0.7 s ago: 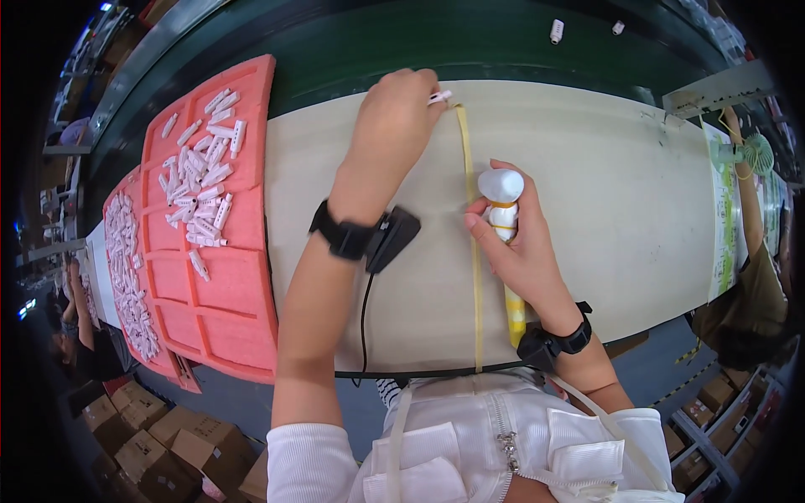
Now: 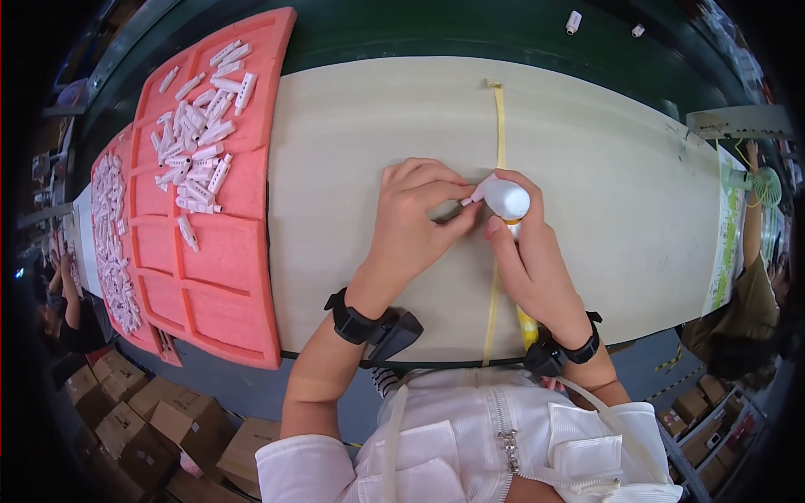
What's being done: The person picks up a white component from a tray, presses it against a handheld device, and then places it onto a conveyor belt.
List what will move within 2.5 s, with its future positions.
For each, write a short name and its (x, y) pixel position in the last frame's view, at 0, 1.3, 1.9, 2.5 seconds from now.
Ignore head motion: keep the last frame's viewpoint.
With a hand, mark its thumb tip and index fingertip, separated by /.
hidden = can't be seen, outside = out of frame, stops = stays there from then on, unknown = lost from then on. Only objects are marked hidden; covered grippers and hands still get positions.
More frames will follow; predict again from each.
white mallet-shaped tool with yellow handle: (513, 234) (540, 220) (535, 220) (538, 226)
small white plastic component: (574, 21) (574, 21) (574, 21) (484, 138)
left hand: (469, 206)/(467, 194) (469, 205)/(473, 185) (448, 33)/(435, 15) (463, 156)/(457, 135)
right hand: (495, 224)/(498, 176) (505, 203)/(536, 151) (497, 213)/(530, 156) (515, 216)/(532, 161)

